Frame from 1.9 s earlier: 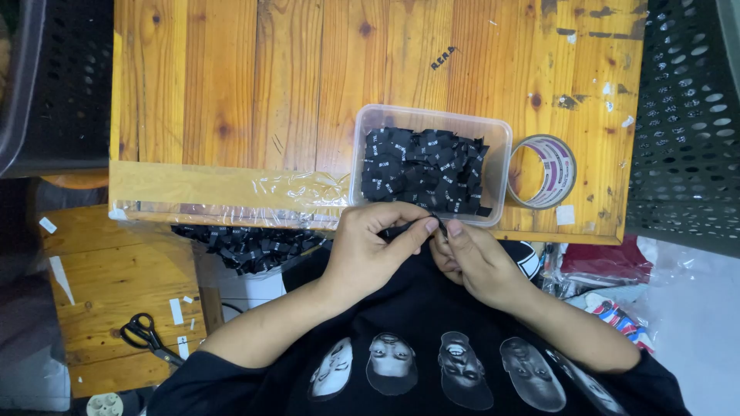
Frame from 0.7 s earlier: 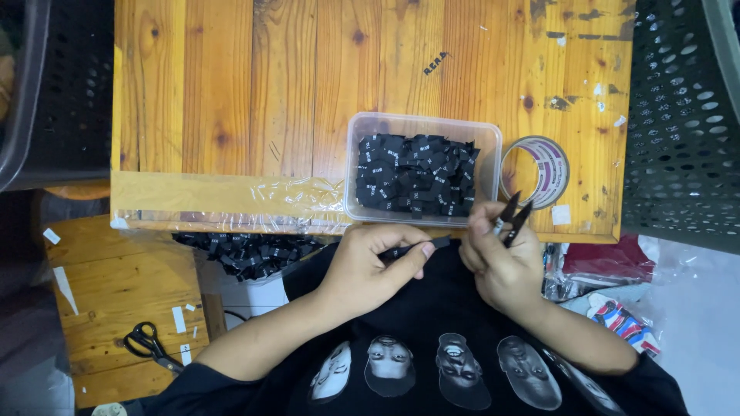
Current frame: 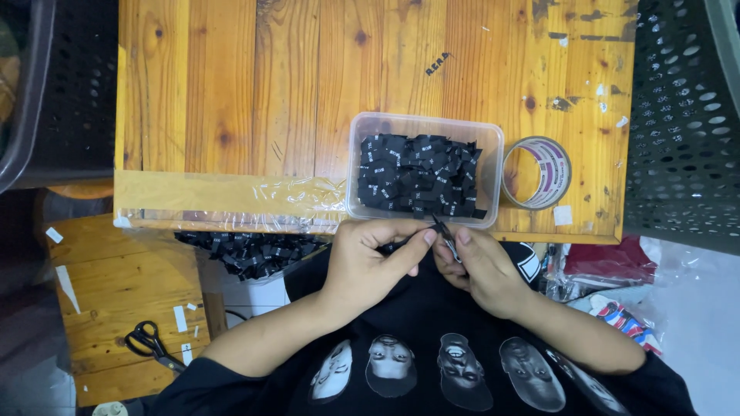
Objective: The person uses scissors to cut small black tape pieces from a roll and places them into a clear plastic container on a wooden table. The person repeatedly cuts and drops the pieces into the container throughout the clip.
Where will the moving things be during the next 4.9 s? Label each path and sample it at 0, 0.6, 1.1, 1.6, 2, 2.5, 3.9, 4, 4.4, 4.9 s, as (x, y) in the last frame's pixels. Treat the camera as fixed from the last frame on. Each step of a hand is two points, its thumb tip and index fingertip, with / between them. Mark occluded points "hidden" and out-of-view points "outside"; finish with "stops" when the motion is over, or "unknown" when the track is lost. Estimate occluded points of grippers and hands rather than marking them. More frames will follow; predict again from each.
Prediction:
small black thread snips: (447, 239) (444, 233) (443, 233) (443, 233) (489, 238) (493, 231) (446, 239) (446, 238) (441, 233) (441, 232)
black printed label tape strip: (410, 240) (408, 238) (409, 237) (409, 237) (438, 243) (432, 227) (406, 232) stops
left hand: (427, 236)/(436, 227) (430, 228)/(436, 222) (428, 229)/(436, 223) (431, 230)/(437, 227) (433, 238)/(448, 239) (424, 235)/(434, 229) (426, 222)/(432, 219) stops
right hand: (461, 228)/(442, 267) (459, 222)/(447, 267) (457, 223)/(447, 268) (459, 221)/(450, 267) (451, 243)/(452, 223) (513, 220)/(457, 222) (457, 224)/(440, 266) stops

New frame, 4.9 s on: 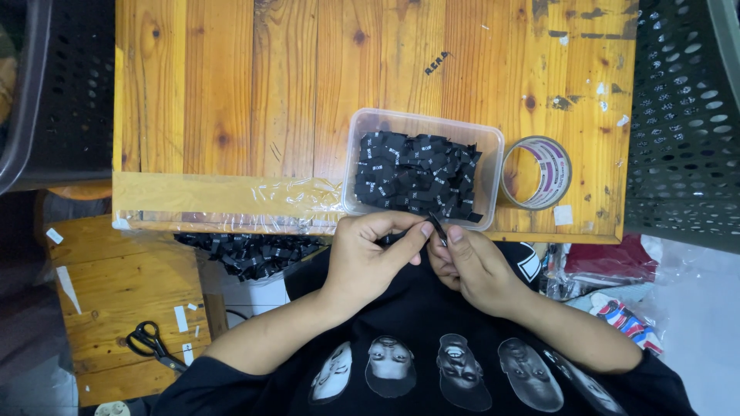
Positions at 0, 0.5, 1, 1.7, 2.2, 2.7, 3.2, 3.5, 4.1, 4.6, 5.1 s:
small black thread snips: (441, 233) (441, 233) (484, 242) (448, 239) (443, 242) (439, 237) (442, 236) (477, 241) (481, 229) (446, 242) (440, 239)
black printed label tape strip: (405, 235) (405, 236) (431, 243) (415, 218) (416, 231) (416, 231) (413, 236) (432, 246) (426, 229) (418, 228) (418, 228)
left hand: (429, 224)/(434, 219) (426, 228)/(432, 220) (432, 240)/(445, 243) (416, 226)/(425, 222) (433, 228)/(440, 230) (429, 227)/(437, 232) (428, 236)/(438, 237) (432, 250)/(443, 254) (423, 236)/(433, 230) (426, 232)/(436, 231) (431, 227)/(439, 231)
right hand: (453, 222)/(444, 268) (454, 223)/(445, 268) (442, 240)/(442, 231) (464, 229)/(433, 261) (454, 228)/(438, 271) (452, 227)/(443, 275) (458, 226)/(443, 270) (441, 245)/(441, 235) (516, 225)/(448, 238) (458, 230)/(430, 264) (454, 228)/(436, 268)

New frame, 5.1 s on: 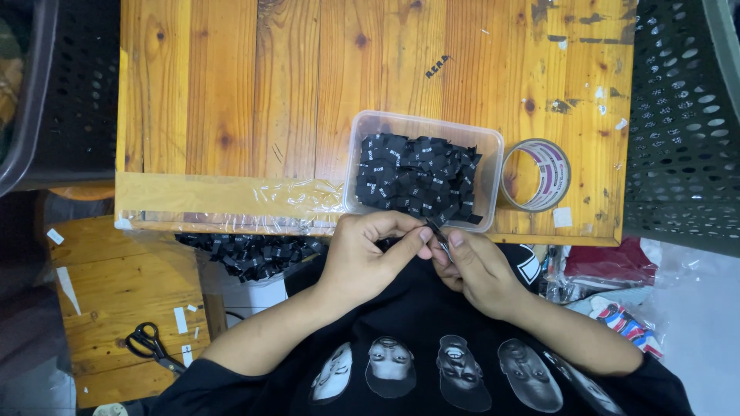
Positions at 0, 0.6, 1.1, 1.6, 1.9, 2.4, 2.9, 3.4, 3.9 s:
small black thread snips: (441, 240) (439, 238) (481, 245) (506, 224) (448, 239) (447, 236) stops
black printed label tape strip: (419, 229) (415, 232) (430, 247) (442, 239) (418, 219) (418, 217) (421, 221) stops
left hand: (431, 228)/(439, 232) (427, 228)/(437, 232) (432, 245)/(444, 252) (431, 244)/(443, 241) (419, 223)/(427, 219) (415, 220)/(422, 216) (421, 227)/(422, 219) (421, 232)/(422, 220) (424, 232)/(425, 219)
right hand: (454, 229)/(436, 269) (453, 228)/(441, 274) (436, 248)/(438, 240) (475, 228)/(465, 224) (466, 232)/(431, 256) (464, 230)/(438, 261) (457, 231)/(439, 269) (454, 227)/(442, 270) (454, 228)/(445, 270)

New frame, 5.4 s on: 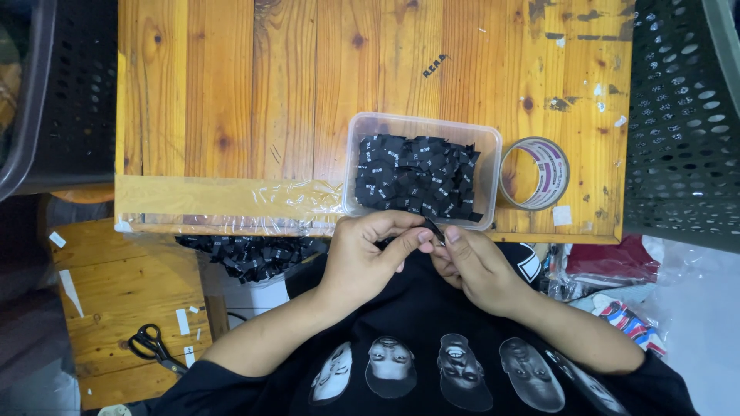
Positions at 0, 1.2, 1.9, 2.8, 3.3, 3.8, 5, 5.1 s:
small black thread snips: (438, 235) (437, 234) (487, 242) (478, 248) (467, 260) (466, 253) (460, 254) (460, 252)
black printed label tape strip: (420, 226) (412, 230) (438, 249) (447, 239) (456, 245) (447, 241) (434, 251) (434, 250)
left hand: (424, 232)/(428, 221) (419, 226)/(431, 225) (435, 253)/(448, 253) (440, 244)/(447, 236) (451, 252)/(457, 251) (449, 243)/(458, 246) stops
right hand: (453, 224)/(445, 272) (450, 226)/(442, 275) (445, 249)/(450, 238) (495, 241)/(458, 256) (480, 249)/(452, 283) (478, 243)/(455, 275) (474, 244)/(467, 290) (474, 244)/(467, 289)

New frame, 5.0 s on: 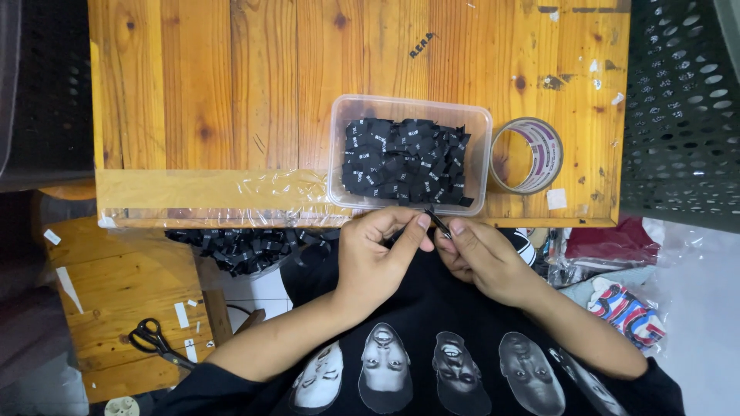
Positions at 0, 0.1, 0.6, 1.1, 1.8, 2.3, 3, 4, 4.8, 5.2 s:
small black thread snips: (442, 228) (442, 226) (441, 226) (485, 232) (496, 213) (491, 220) (450, 230) (447, 227) (443, 224) (442, 223)
black printed label tape strip: (414, 224) (414, 223) (412, 225) (432, 236) (434, 229) (445, 226) (420, 207) (411, 224) stops
left hand: (425, 218)/(432, 221) (425, 217)/(432, 220) (427, 217)/(436, 222) (438, 229)/(446, 240) (432, 236)/(439, 232) (437, 233)/(443, 229) (416, 214)/(422, 205) (424, 222)/(425, 207) stops
right hand: (456, 218)/(450, 264) (455, 217)/(449, 263) (455, 220)/(447, 262) (446, 234)/(449, 225) (471, 220)/(459, 214) (457, 224)/(448, 217) (464, 218)/(432, 251) (462, 214)/(445, 256) stops

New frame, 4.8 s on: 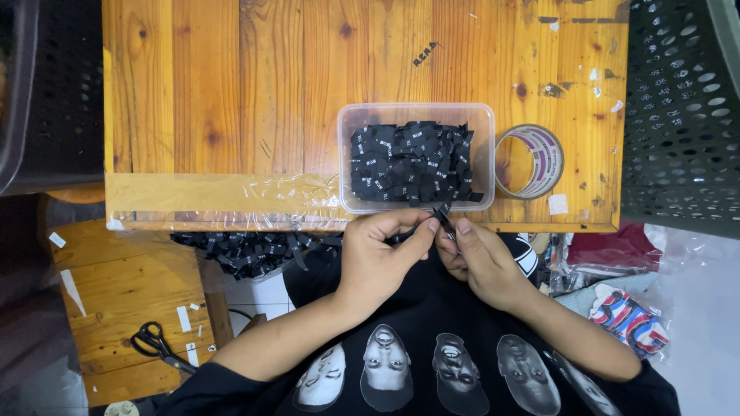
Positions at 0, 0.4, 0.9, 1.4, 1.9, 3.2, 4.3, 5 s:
small black thread snips: (447, 228) (447, 227) (446, 226) (485, 222) (469, 246) (481, 245) (446, 237) (445, 235)
black printed label tape strip: (416, 228) (413, 229) (410, 231) (401, 232) (402, 231) (403, 229) (405, 236) (405, 237)
left hand: (433, 223)/(435, 214) (430, 223)/(432, 215) (432, 224)/(434, 214) (417, 224)/(423, 221) (420, 226)/(429, 222) (418, 229)/(423, 221) (425, 228)/(431, 222) (428, 228)/(434, 222)
right hand: (463, 216)/(448, 259) (463, 218)/(451, 260) (460, 216)/(448, 261) (506, 222)/(456, 202) (482, 246)/(441, 231) (501, 226)/(453, 253) (459, 225)/(443, 268) (459, 226)/(447, 268)

